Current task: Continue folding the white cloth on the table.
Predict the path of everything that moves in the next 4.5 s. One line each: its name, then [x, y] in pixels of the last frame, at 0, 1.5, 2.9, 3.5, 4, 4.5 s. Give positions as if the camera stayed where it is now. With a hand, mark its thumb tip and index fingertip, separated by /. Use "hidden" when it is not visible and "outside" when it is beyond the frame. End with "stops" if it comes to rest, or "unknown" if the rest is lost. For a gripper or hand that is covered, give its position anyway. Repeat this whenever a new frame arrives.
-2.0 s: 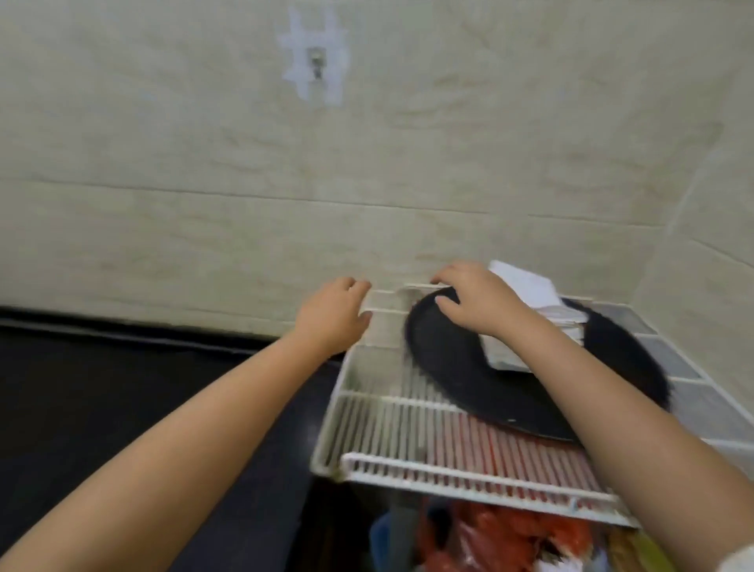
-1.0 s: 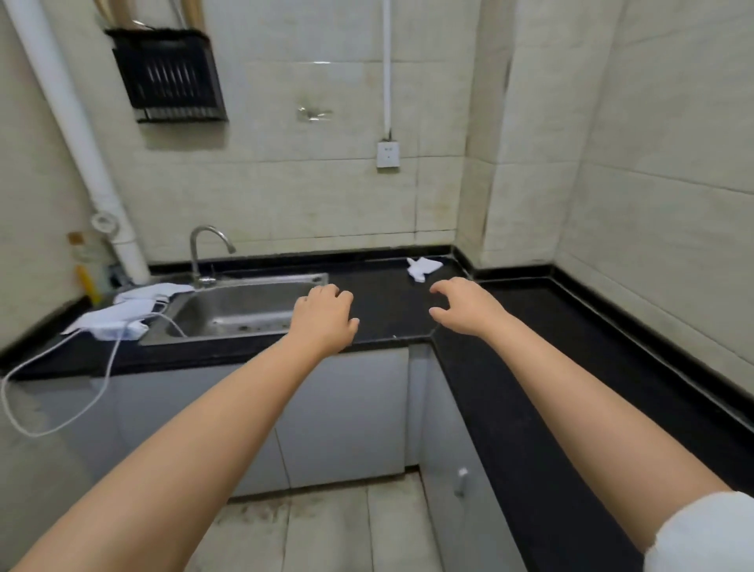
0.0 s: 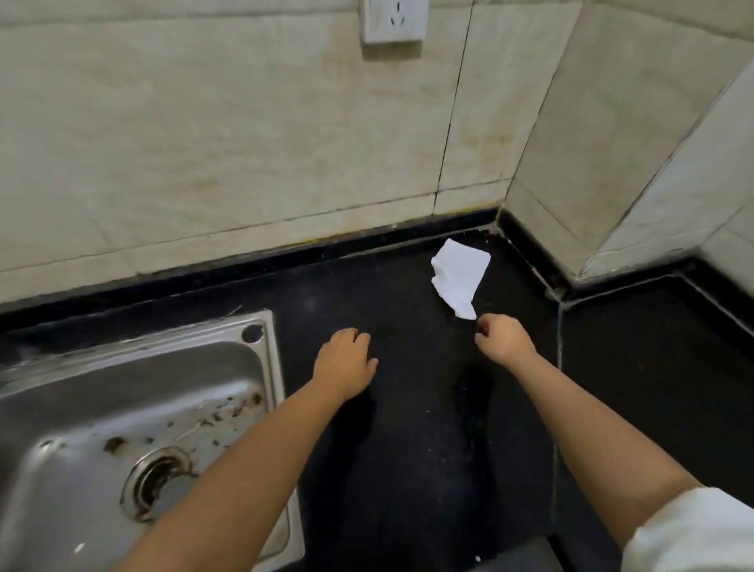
white cloth: [459, 275] outside outside outside outside outside
left hand: [376, 354]/[366, 332] outside outside outside outside outside
right hand: [477, 335]/[478, 331] outside outside outside outside outside

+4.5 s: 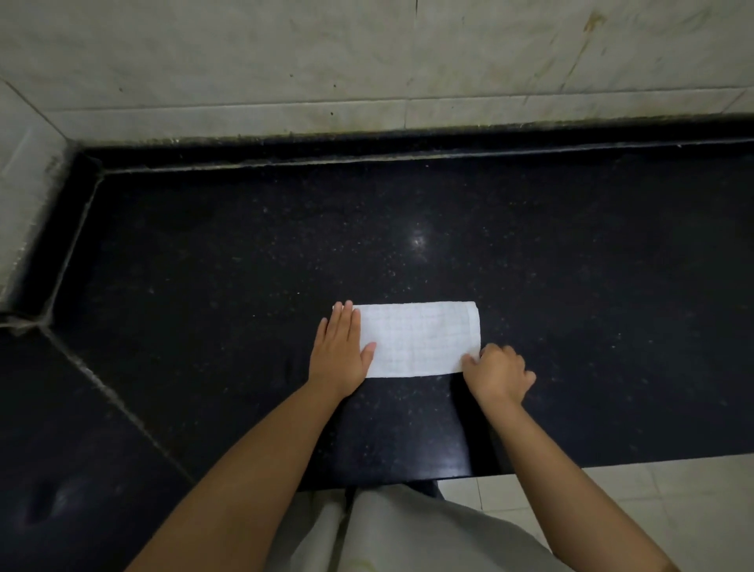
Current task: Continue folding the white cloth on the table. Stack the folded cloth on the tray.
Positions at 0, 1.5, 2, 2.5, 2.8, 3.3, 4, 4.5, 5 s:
white cloth: [415, 339] [392, 337] outside outside outside outside outside outside hidden
left hand: [370, 336]/[351, 300] [372, 378]/[373, 372] outside outside outside outside outside outside unknown
right hand: [474, 353]/[483, 359] [426, 369]/[417, 368] outside outside outside outside outside outside unknown

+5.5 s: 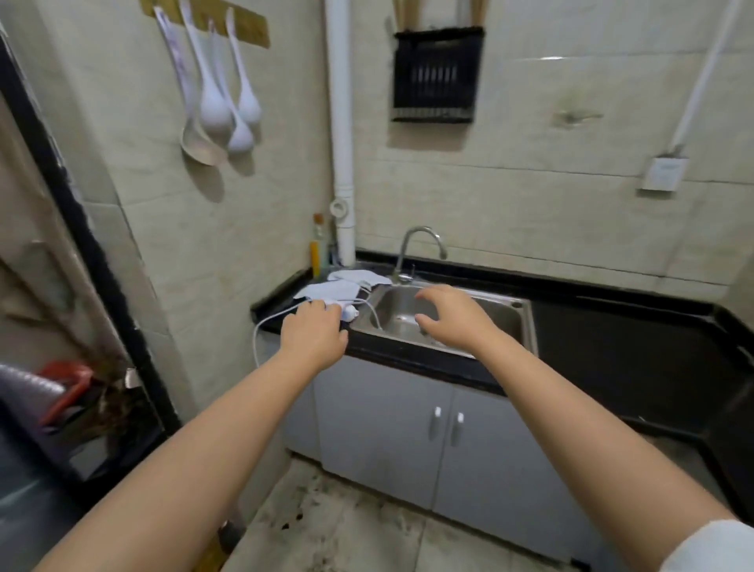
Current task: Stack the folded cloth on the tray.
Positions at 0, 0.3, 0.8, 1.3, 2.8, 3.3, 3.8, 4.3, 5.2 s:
white cloth: [359, 277] [359, 277] [359, 277] [363, 275] [749, 352] outside outside outside outside
left hand: [344, 327]/[333, 311] [322, 282]/[315, 275] [344, 280]/[338, 280] [355, 287]/[351, 287] [725, 320]/[725, 330] outside outside outside outside
right hand: [418, 316]/[417, 298] [387, 274]/[390, 271] [387, 276]/[387, 277] [383, 286]/[382, 288] outside outside outside outside outside

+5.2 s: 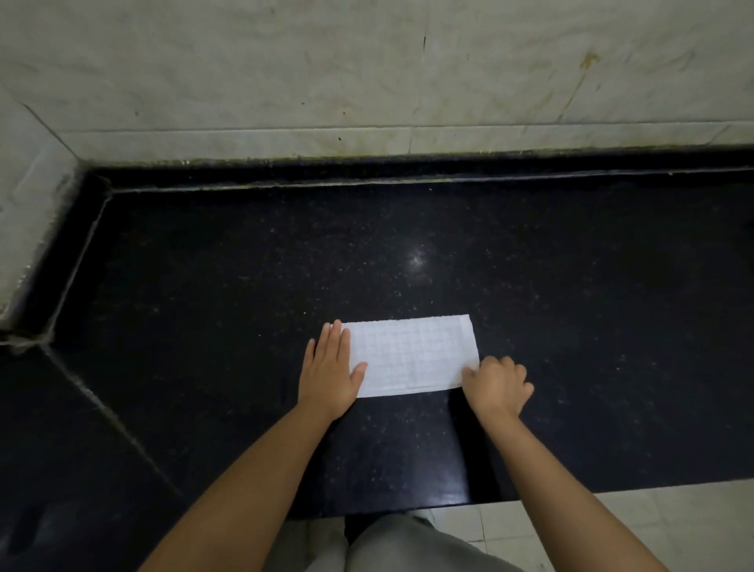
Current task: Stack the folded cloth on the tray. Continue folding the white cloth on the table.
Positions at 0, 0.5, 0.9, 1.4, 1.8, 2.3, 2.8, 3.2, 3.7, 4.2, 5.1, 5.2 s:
white cloth: [408, 355] [357, 345] [354, 351] [381, 348] [735, 415] outside outside outside outside outside hidden hidden
left hand: [360, 356]/[341, 321] [315, 354]/[300, 323] [299, 380]/[293, 361] [369, 382]/[369, 382] [663, 368]/[638, 366] outside outside outside outside outside unknown
right hand: [475, 364]/[485, 368] [375, 341]/[372, 339] [366, 389]/[354, 371] [416, 371]/[405, 371] outside/[739, 406] outside outside outside outside outside unknown

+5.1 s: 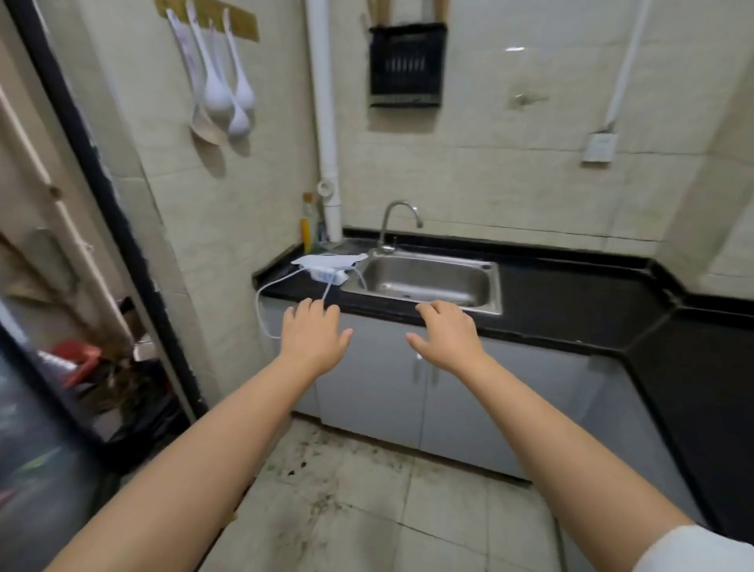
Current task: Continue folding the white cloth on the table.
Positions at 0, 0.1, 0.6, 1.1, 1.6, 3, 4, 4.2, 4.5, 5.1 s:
white cloth: [329, 261] [329, 261] [329, 261] [329, 261] [331, 268] [628, 278] outside outside outside outside
left hand: [350, 325]/[331, 311] [340, 312]/[324, 294] [310, 255]/[300, 245] [330, 248]/[323, 244] [348, 267]/[344, 269] [596, 269]/[608, 263] outside outside [701, 418]/[724, 417] [712, 414]/[713, 415]
right hand: [408, 331]/[419, 308] [390, 311]/[398, 292] [345, 256]/[350, 248] [360, 244]/[363, 240] [367, 258]/[364, 259] [694, 272]/[689, 278] outside outside outside outside

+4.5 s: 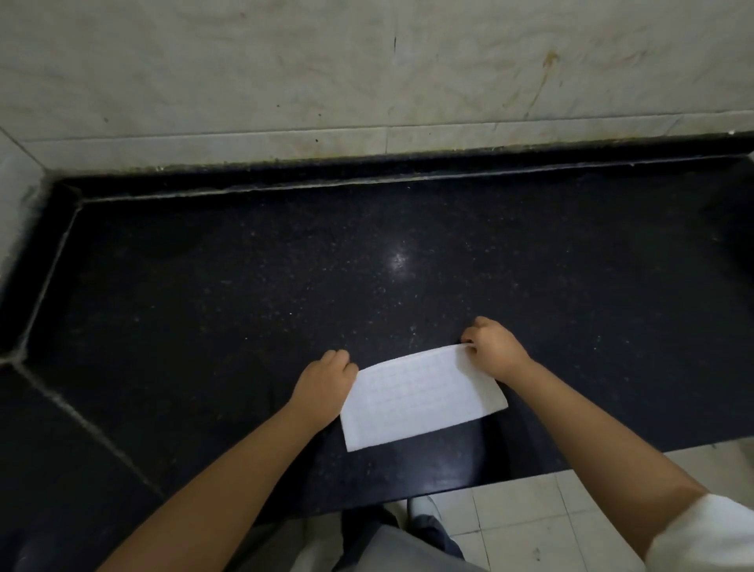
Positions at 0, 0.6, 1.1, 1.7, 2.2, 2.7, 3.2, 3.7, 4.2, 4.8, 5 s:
white cloth: [421, 396] [390, 359] [390, 359] [352, 362] [350, 365] [354, 366] [635, 379] outside outside outside outside
left hand: [324, 421]/[331, 402] [335, 420]/[321, 409] [358, 362]/[336, 329] [278, 390]/[263, 364] [284, 396]/[277, 373] [351, 409]/[343, 399] [613, 351]/[609, 342] outside outside outside outside
right hand: [474, 341]/[464, 339] [453, 400]/[459, 385] [456, 369]/[454, 373] [337, 410]/[328, 404] [341, 424]/[333, 409] [385, 397]/[378, 401] [705, 377]/[682, 356] outside outside outside outside

